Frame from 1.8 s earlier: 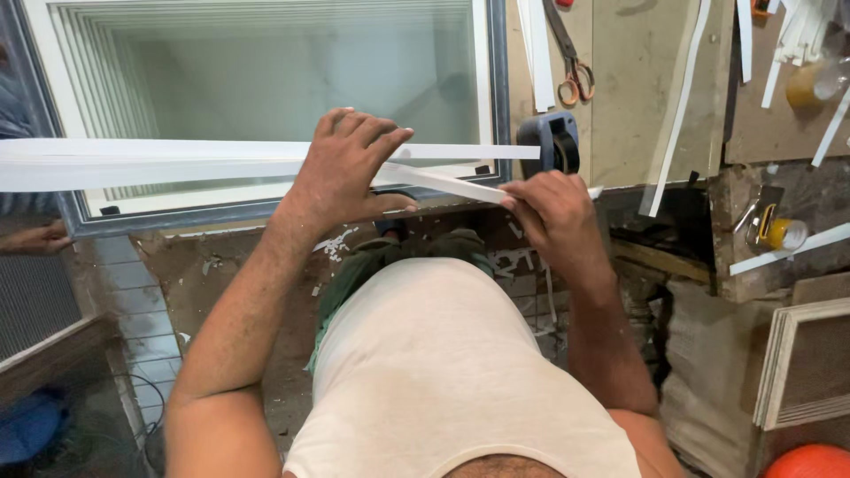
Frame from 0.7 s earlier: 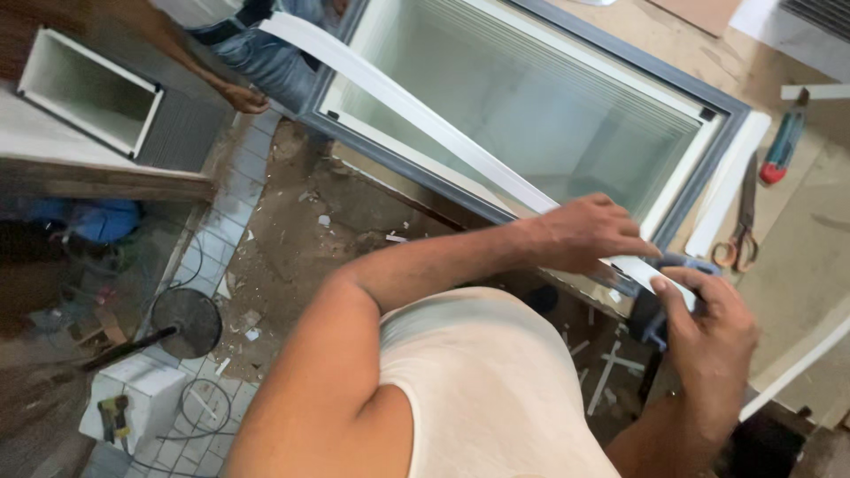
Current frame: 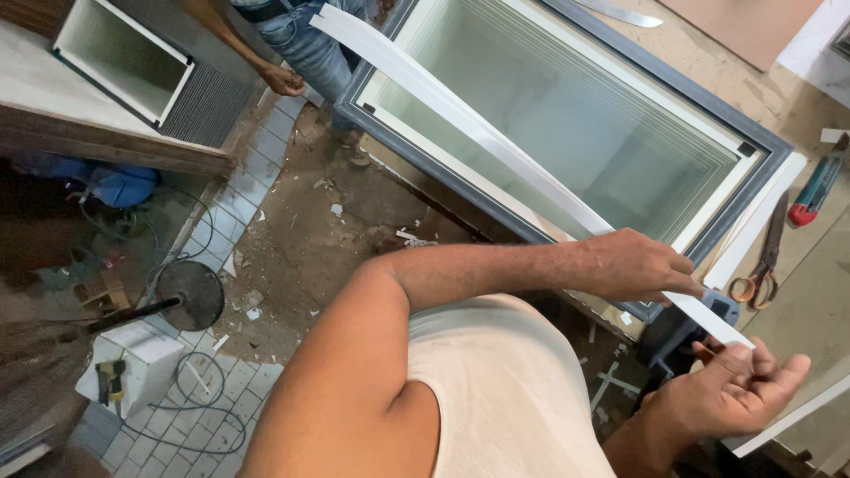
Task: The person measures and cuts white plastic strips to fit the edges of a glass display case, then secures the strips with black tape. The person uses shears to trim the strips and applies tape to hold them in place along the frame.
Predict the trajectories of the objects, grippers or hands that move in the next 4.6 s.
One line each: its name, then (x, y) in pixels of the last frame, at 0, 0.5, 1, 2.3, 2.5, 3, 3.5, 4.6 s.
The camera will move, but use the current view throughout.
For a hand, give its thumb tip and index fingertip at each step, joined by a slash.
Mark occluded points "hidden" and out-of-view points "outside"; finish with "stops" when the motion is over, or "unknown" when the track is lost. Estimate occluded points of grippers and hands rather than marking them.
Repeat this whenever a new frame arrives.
bundle of long white plastic strips: (538, 170) (538, 176) (533, 174) (554, 206) (509, 158) (515, 157) (538, 186) (532, 194)
left hand: (664, 308)/(703, 294) (671, 308)/(707, 295) (672, 318)/(709, 304) (532, 193)/(550, 172) (577, 245)/(601, 230) (613, 278)/(642, 267) (611, 284)/(641, 273) (606, 298)/(649, 266)
right hand: (738, 346)/(781, 344) (717, 343)/(744, 327) (716, 342)/(742, 322) (769, 417)/(773, 411) (729, 364)/(733, 355) (720, 347)/(715, 335) (722, 344)/(706, 336) (670, 337)/(668, 334)

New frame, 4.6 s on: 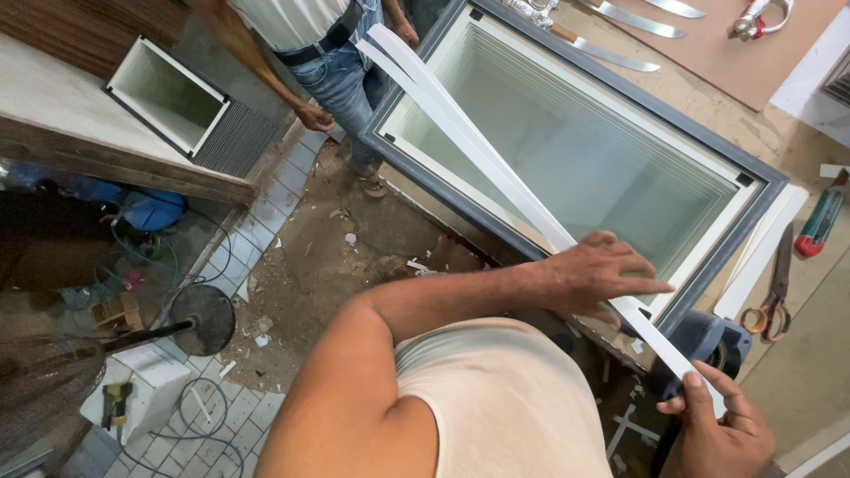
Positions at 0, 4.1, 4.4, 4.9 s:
bundle of long white plastic strips: (538, 215) (667, 68) (270, 170) (623, 258)
left hand: (621, 326)/(667, 292) outside (559, 7)/(593, 57) (528, 291)/(538, 274)
right hand: (696, 373)/(694, 370) (556, 239)/(580, 203) (581, 250)/(597, 227) (559, 274)/(550, 260)

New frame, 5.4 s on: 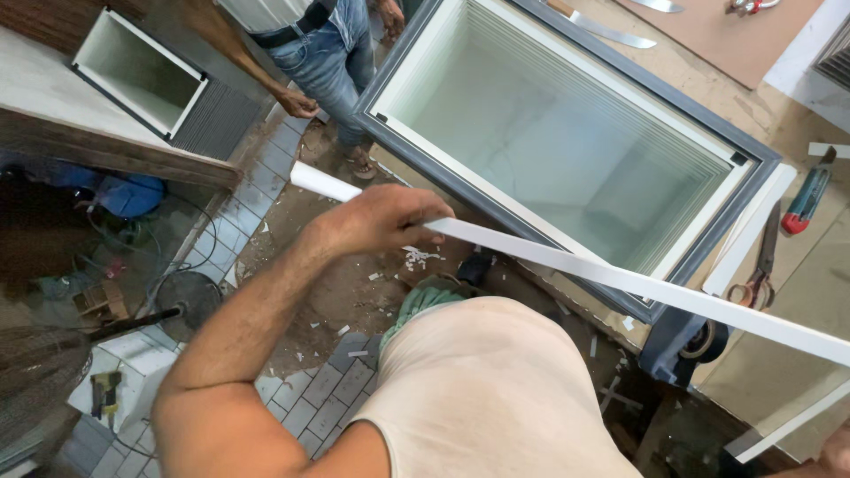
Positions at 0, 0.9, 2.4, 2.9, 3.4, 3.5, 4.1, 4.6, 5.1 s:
bundle of long white plastic strips: (584, 268) (591, 254) (580, 259) (588, 263) (591, 265) (603, 272) (563, 246) (549, 236) (552, 233)
left hand: (441, 241)/(452, 214) (406, 158)/(399, 111) (384, 127)/(387, 117) (384, 126)/(387, 114) (387, 122)/(392, 111) (389, 121)/(396, 111) (374, 126)/(379, 122) (621, 294)/(644, 271) (642, 306)/(657, 291)
right hand: outside (793, 380)/(772, 378) unknown

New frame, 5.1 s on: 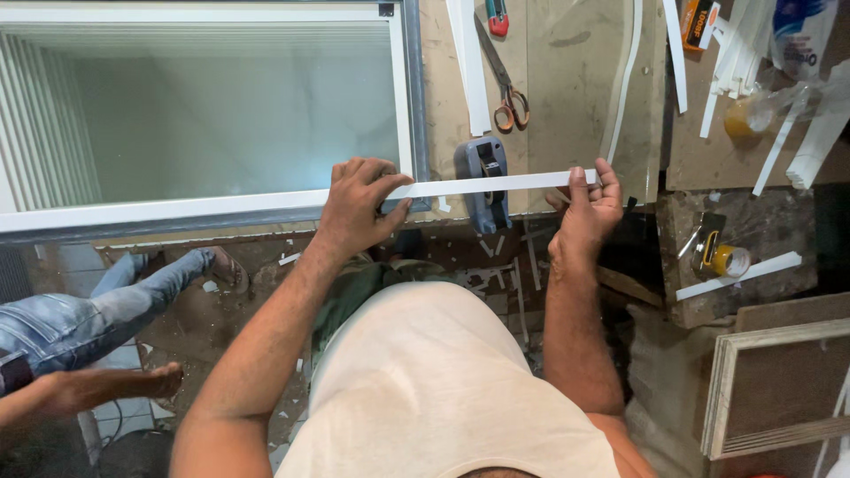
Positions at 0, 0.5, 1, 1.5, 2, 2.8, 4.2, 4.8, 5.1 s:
bundle of long white plastic strips: (286, 200) (243, 204) (261, 201) (271, 198) (263, 200) (259, 200) (240, 200) (230, 201) (231, 198)
metal shears with copper-colored handles: (503, 82) (502, 80) (549, 104) (455, 250) (437, 229) (431, 228) (428, 215) (429, 203) (426, 195)
left hand: (406, 204)/(406, 183) (407, 202)/(406, 182) (408, 201)/(407, 181) (414, 201)/(412, 179) (415, 201)/(414, 179) (414, 197)/(415, 178) (415, 179)/(414, 185) (414, 176)/(414, 182) (413, 169)/(413, 176)
right hand: (579, 167)/(603, 154) (498, 112)/(505, 102) (535, 150)/(530, 146) (450, 292)/(447, 289) (417, 263)/(433, 275) (407, 255)/(433, 277) (407, 258)/(434, 275) (413, 242)/(431, 252) (414, 236)/(432, 248)

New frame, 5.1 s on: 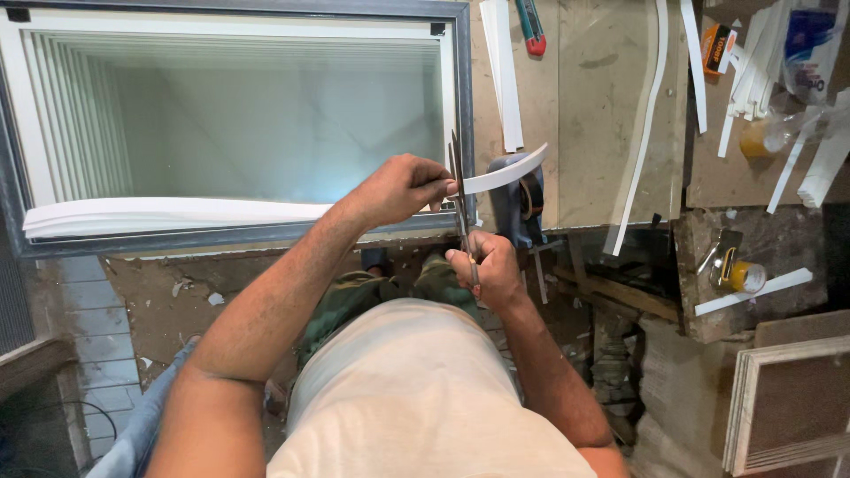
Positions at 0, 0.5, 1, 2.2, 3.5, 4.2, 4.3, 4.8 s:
bundle of long white plastic strips: (272, 212) (260, 212) (281, 218) (362, 343) (356, 382) (330, 360) (317, 353) (208, 346)
metal shears with copper-colored handles: (462, 212) (462, 199) (486, 174) (606, 131) (600, 184) stops
bunch of short white strip offcuts: hidden hidden hidden (556, 100) (556, 100) (552, 104) (550, 105) (542, 89)
left hand: (456, 186)/(453, 193) (452, 180)/(446, 190) (461, 159)/(459, 169) (325, 294)/(332, 293) (299, 370)/(309, 369) (288, 325)/(296, 322) (270, 321)/(278, 319) (164, 300)/(176, 297)
right hand: (451, 253)/(469, 266) (448, 240)/(462, 251) (466, 219)/(488, 231) (569, 161)/(589, 178) (576, 117)/(593, 105) (518, 85)/(570, 79) (515, 87)/(565, 77) (520, 69)/(555, 84)

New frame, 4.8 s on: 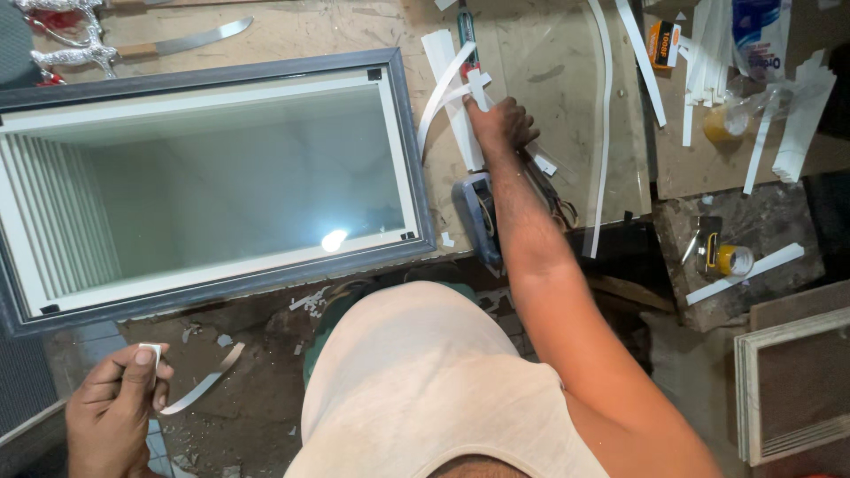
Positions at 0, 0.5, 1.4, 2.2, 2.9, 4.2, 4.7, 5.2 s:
bundle of long white plastic strips: (193, 394) (168, 404) (148, 402) (133, 390) (169, 285) hidden hidden (547, 350)
bunch of short white strip offcuts: (485, 113) (489, 114) (484, 117) (530, 139) (624, 170) (654, 316) (748, 368) (797, 399)
left hand: (146, 356)/(159, 352) (98, 365)/(115, 369) (89, 355)/(105, 357) (83, 342)/(97, 349) (169, 271)/(169, 286) unknown
right hand: (464, 96)/(502, 105) (478, 92)/(489, 84) (467, 84)/(477, 86) (521, 88)/(522, 89) (593, 171)/(621, 171) (687, 294)/(656, 274) (758, 350)/(735, 340) (827, 382)/(813, 377)

